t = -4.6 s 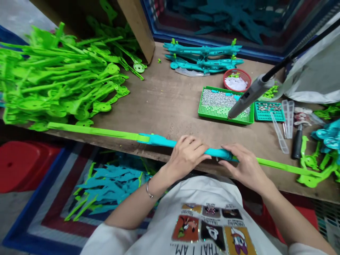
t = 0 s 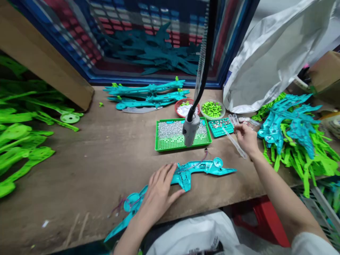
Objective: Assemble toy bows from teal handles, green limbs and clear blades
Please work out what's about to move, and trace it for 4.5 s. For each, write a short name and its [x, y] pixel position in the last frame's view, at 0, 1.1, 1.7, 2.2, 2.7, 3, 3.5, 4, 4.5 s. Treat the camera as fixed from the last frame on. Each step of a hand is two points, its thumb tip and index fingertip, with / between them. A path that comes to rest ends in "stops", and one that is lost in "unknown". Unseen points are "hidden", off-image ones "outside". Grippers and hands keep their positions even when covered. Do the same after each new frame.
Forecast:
thin wire with LED lights: [186, 168] [186, 168] [186, 168] [186, 168] [186, 168] [186, 166] [187, 167] [209, 166] [204, 175]
left hand: [181, 188]/[177, 165] [178, 182]/[181, 168] [179, 186]/[180, 171] [179, 187]/[182, 171] [176, 185]/[179, 170] [177, 185]/[179, 170] [176, 185]/[178, 171] [168, 169]/[170, 172] [170, 172]/[178, 167]
right hand: [237, 131]/[234, 128] [225, 125]/[224, 125] [206, 163]/[204, 163] [206, 165]/[202, 163] [206, 161]/[201, 156] [209, 157]/[204, 155] [206, 163]/[204, 164] [210, 167]/[212, 167] [211, 180]/[213, 174]

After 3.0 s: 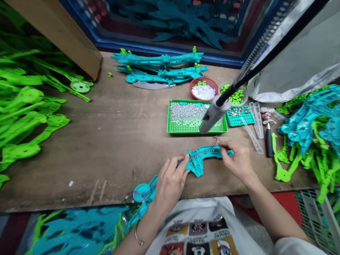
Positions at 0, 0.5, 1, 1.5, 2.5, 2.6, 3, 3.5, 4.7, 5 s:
teal bow handle half: [195, 160] [195, 160] [191, 154] [193, 156] [189, 152] [189, 157] [190, 162] [194, 165] stops
thin wire with LED lights: [201, 154] [201, 154] [225, 157] [217, 164] [208, 163] [208, 173] stops
left hand: [187, 169]/[190, 155] [187, 169]/[189, 156] [180, 153]/[182, 156] [181, 155]/[190, 151] [186, 157]/[188, 141] [185, 160]/[188, 142] [190, 177]/[191, 151] [186, 176]/[192, 153] stops
right hand: [224, 146]/[218, 144] [219, 152]/[217, 153] [223, 157]/[226, 158] [221, 169]/[224, 164] [195, 181]/[192, 182] [194, 199]/[186, 197] [220, 162]/[218, 161] [215, 157]/[210, 154] [232, 120]/[231, 119] [214, 154]/[213, 154]

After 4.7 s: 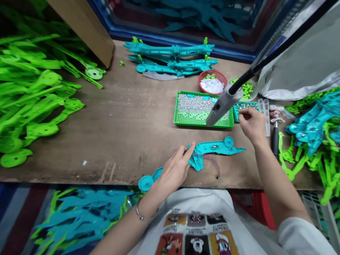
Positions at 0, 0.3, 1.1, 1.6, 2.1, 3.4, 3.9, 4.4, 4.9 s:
teal bow handle half: [195, 154] [197, 155] [195, 153] [191, 151] stops
thin wire with LED lights: [214, 161] [214, 161] [214, 161] [206, 161] [205, 165] [164, 158] [138, 171] [149, 166] [197, 169]
left hand: [186, 164]/[194, 143] [187, 165]/[196, 144] [187, 160]/[196, 141] [190, 161]/[193, 149] [205, 173]/[207, 173] [154, 185]/[143, 179] [149, 185]/[125, 180] [145, 157]/[132, 148] [101, 159]/[74, 161]
right hand: [239, 115]/[237, 114] [218, 147]/[217, 147] [216, 154]/[210, 143] [212, 183]/[211, 177] [212, 178]/[208, 177] [193, 163]/[188, 162] [152, 171]/[147, 173] [200, 151]/[203, 148] unknown

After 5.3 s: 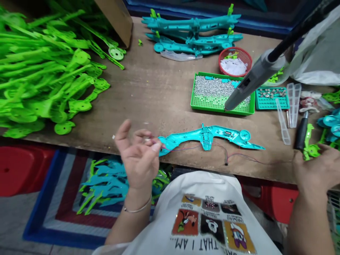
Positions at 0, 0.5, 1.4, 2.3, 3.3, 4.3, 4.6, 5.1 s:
thin wire with LED lights: [220, 148] [212, 162] [219, 152] [218, 152] [217, 154] [215, 158] [215, 158] [212, 152]
left hand: [162, 145]/[135, 127] [199, 172]/[206, 167] [198, 145]/[196, 136] [196, 148]/[196, 147] [200, 136]/[199, 137] [190, 136]/[193, 136] [190, 138]/[193, 137] [162, 133]/[162, 130]
right hand: [296, 150]/[316, 143] [201, 174]/[188, 147] [229, 135]/[226, 135] [221, 135]/[221, 136] [214, 134]/[213, 136] [215, 138]/[211, 128] [215, 138]/[212, 130] [219, 134]/[214, 131]

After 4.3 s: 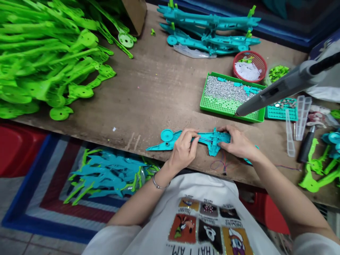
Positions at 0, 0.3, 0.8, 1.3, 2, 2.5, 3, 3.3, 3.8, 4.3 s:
teal bow handle half: [214, 141] [214, 141] [215, 142] [215, 142] [221, 143] [229, 144] [232, 141] stops
thin wire with LED lights: [220, 163] [220, 163] [218, 157] [218, 145] [221, 140] [225, 140] [203, 125] [197, 123] [195, 123] [196, 128]
green bow limb with round end: hidden hidden hidden hidden hidden hidden hidden [76, 78] [109, 93] [135, 111]
left hand: [197, 138]/[200, 138] [197, 140]/[200, 139] [170, 132]/[170, 129] [141, 131]/[136, 133] [138, 132]/[138, 134] [180, 137]/[181, 136] [194, 139]/[186, 124] [176, 130]/[173, 123] [114, 96]/[117, 96] [144, 116]/[149, 113]
right hand: [221, 142]/[218, 131] [220, 142]/[218, 133] [225, 139]/[220, 135] [231, 161]/[224, 154] [234, 142]/[231, 138] [186, 144]/[184, 127] [195, 126]/[194, 127] [198, 122]/[197, 121] [197, 123]/[196, 122] [200, 127]/[199, 125]

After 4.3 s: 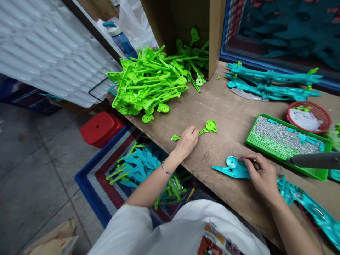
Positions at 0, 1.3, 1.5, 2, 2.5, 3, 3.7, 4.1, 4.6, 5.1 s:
teal bow handle half: [283, 187] [285, 189] [284, 189] [275, 188] stops
thin wire with LED lights: [241, 159] [281, 181] [282, 176] [234, 156] [218, 152] [216, 148] [216, 149] [217, 155] [218, 158] [220, 160]
green bow limb with round end: [200, 132] [223, 154] [222, 154] [218, 158] [214, 157] [213, 156] [211, 158] stops
left hand: [198, 135]/[202, 133] [216, 155]/[229, 159] [219, 177]/[231, 159] [217, 170]/[214, 149] [217, 162]/[216, 155] [217, 161]/[218, 154] [213, 156]/[207, 145] [214, 156]/[211, 151] [218, 163]/[212, 154] [219, 163]/[212, 154]
right hand: [246, 159]/[244, 157] [245, 162]/[243, 161] [246, 161]/[243, 160] [233, 159]/[231, 155] [222, 156]/[218, 153] [220, 157]/[218, 154] [217, 159]/[217, 159] [220, 160]/[218, 162] [221, 161]/[218, 161] [222, 164]/[218, 161]

